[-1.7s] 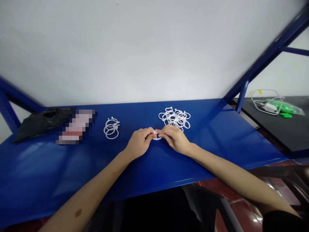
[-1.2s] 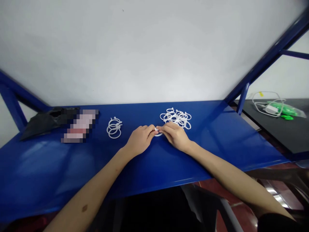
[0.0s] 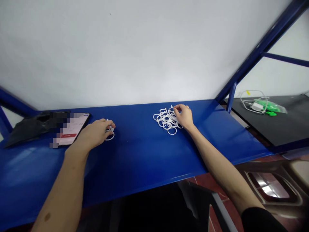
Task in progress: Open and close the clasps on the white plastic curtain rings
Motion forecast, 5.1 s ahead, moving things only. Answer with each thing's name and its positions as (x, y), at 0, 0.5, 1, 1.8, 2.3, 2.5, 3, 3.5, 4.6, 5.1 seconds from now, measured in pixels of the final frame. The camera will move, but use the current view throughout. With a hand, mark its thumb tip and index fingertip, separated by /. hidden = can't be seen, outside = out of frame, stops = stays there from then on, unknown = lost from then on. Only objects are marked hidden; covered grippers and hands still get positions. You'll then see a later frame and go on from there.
white plastic curtain ring: (110, 135) (113, 133) (113, 131) (148, 134) (149, 137) (148, 135) (176, 113) (174, 114) hidden hidden
white plastic curtain ring: hidden hidden hidden (115, 130) (115, 130) (115, 130) (118, 130) (120, 130) (132, 131) (133, 132)
white plastic curtain ring: hidden hidden hidden (113, 132) (113, 132) (113, 132) hidden hidden (129, 134) (130, 135)
left hand: (112, 131)/(114, 128) (113, 129)/(115, 126) (115, 125)/(117, 124) (147, 129)/(146, 130) (146, 133)/(148, 135) (147, 132)/(149, 132) (114, 126)/(120, 121) (119, 127)/(118, 127) (130, 128)/(130, 128) (131, 129)/(130, 129)
right hand: (175, 108)/(174, 109) (174, 107)/(173, 110) (173, 108)/(171, 109) (152, 132)/(148, 130) (152, 137)/(147, 138) (152, 134)/(147, 134) (173, 110)/(170, 109) (171, 111)/(168, 110) (168, 112)/(166, 111) (168, 112)/(166, 112)

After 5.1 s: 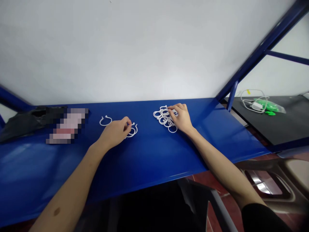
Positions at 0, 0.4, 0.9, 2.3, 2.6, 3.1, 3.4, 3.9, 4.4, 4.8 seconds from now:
white plastic curtain ring: (132, 130) (133, 130) (133, 131) (135, 132) (136, 132) (136, 132) (136, 131) (143, 126) (148, 129) (151, 127)
white plastic curtain ring: (130, 132) (130, 132) (130, 133) (131, 134) (131, 134) (132, 134) (132, 134) (146, 134) (151, 138) (141, 130)
left hand: (130, 126)/(130, 127) (130, 126)/(130, 127) (131, 127)/(131, 128) (133, 128)/(133, 129) (133, 128)/(133, 130) (133, 128)/(133, 130) (133, 128)/(133, 130) (140, 123)/(139, 123) (154, 135)/(150, 128) (146, 131)/(145, 126)
right hand: (169, 110)/(167, 109) (169, 110)/(167, 109) (168, 110)/(166, 110) (168, 111)/(165, 111) (168, 111)/(165, 111) (168, 111)/(165, 110) (167, 111)/(165, 111) (150, 130)/(148, 125) (152, 128)/(153, 126) (153, 127)/(151, 127)

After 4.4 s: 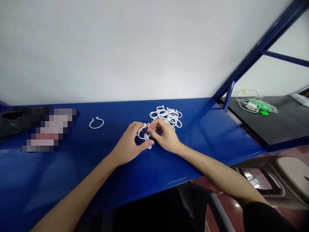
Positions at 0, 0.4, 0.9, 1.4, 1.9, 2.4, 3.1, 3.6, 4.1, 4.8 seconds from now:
white plastic curtain ring: (144, 132) (148, 130) (147, 132) (144, 128) (145, 136) (173, 114) (170, 115) hidden hidden hidden
white plastic curtain ring: (148, 141) (137, 132) (128, 128) (127, 129) (126, 129) (126, 129) (127, 129) (131, 129) (146, 132) (146, 135)
left hand: (150, 138)/(146, 130) (142, 133)/(141, 127) (134, 130)/(136, 121) (141, 126)/(143, 126) (142, 131)/(146, 130) (128, 129)/(133, 122) (129, 134)/(129, 131) (133, 129)/(135, 130) (144, 131)/(142, 123) (142, 133)/(145, 134)
right hand: (148, 130)/(150, 128) (149, 129)/(147, 129) (149, 130)/(147, 130) (147, 134)/(147, 125) (150, 138)/(146, 138) (169, 111)/(166, 110) (167, 114)/(167, 115) (162, 116)/(161, 117) (149, 134)/(147, 128) (150, 137)/(145, 138)

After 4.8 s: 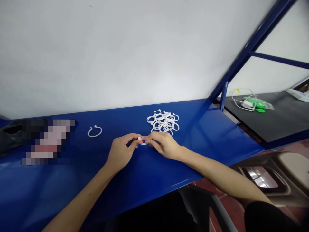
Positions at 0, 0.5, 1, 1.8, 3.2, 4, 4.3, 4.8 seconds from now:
white plastic curtain ring: (143, 140) (166, 108) (167, 111) hidden hidden hidden hidden hidden
white plastic curtain ring: (95, 131) (96, 130) (107, 134) (140, 137) (166, 116) hidden hidden hidden
white plastic curtain ring: hidden (156, 131) (156, 131) (156, 131) (156, 131) (153, 134) (151, 138) (149, 138)
left hand: (140, 138)/(143, 140) (96, 128)/(93, 123) (102, 131)/(102, 125) (136, 135)/(137, 130) (137, 137)/(136, 132) stops
right hand: (147, 142)/(143, 144) (166, 107)/(165, 107) (166, 106)/(166, 108) (144, 138)/(141, 133) (164, 116)/(162, 112) (153, 129)/(156, 113) (151, 131)/(154, 114) (149, 133)/(152, 115)

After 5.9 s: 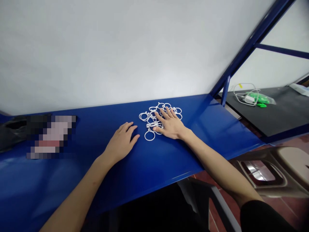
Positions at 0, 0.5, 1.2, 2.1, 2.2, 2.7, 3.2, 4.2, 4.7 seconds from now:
white plastic curtain ring: (150, 135) (150, 135) (149, 136) (143, 130) (141, 127) (141, 126) (142, 135) (138, 133) (138, 135)
white plastic curtain ring: hidden hidden hidden (153, 127) (152, 127) (146, 132) (142, 138) (138, 134) (138, 136)
left hand: (138, 134)/(137, 127) (138, 134)/(136, 126) (146, 141)/(147, 137) (144, 135)/(145, 136) (141, 133)/(142, 134) (139, 131)/(140, 132) (143, 139)/(143, 141) (137, 137)/(137, 141) (137, 140)/(140, 138)
right hand: (151, 129)/(154, 112) (160, 115)/(163, 104) (158, 116)/(156, 117) (151, 129)/(149, 122) (155, 126)/(155, 121) (148, 134)/(148, 133) (153, 139)/(154, 135) (149, 143)/(151, 136) (148, 135)/(150, 135)

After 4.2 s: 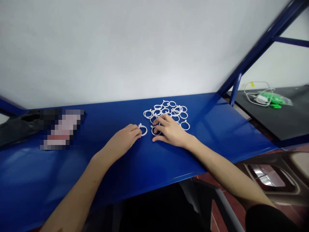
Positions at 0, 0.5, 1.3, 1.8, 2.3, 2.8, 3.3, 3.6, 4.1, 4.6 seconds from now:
white plastic curtain ring: (142, 130) (143, 132) (142, 131) (142, 131) (142, 128) (142, 127) (142, 129) (141, 127) (140, 124) (120, 120)
white plastic curtain ring: (142, 131) (142, 133) (141, 133) (142, 133) (143, 130) (143, 130) (144, 130) (143, 129) (131, 125) (120, 121)
left hand: (142, 134)/(141, 138) (141, 137)/(144, 135) (138, 136)/(139, 134) (140, 134)/(138, 136) (141, 130)/(138, 132) (138, 129)/(138, 133) (143, 133)/(141, 136) (140, 131)/(140, 133) (137, 130)/(142, 132) (118, 124)/(121, 125)
right hand: (153, 141)/(156, 134) (152, 133)/(154, 132) (141, 141)/(143, 136) (144, 135)/(146, 136) (144, 134)/(147, 135) (144, 131)/(148, 134) (145, 133)/(146, 133) (144, 132)/(146, 133) (144, 129)/(144, 129) (176, 115)/(176, 117)

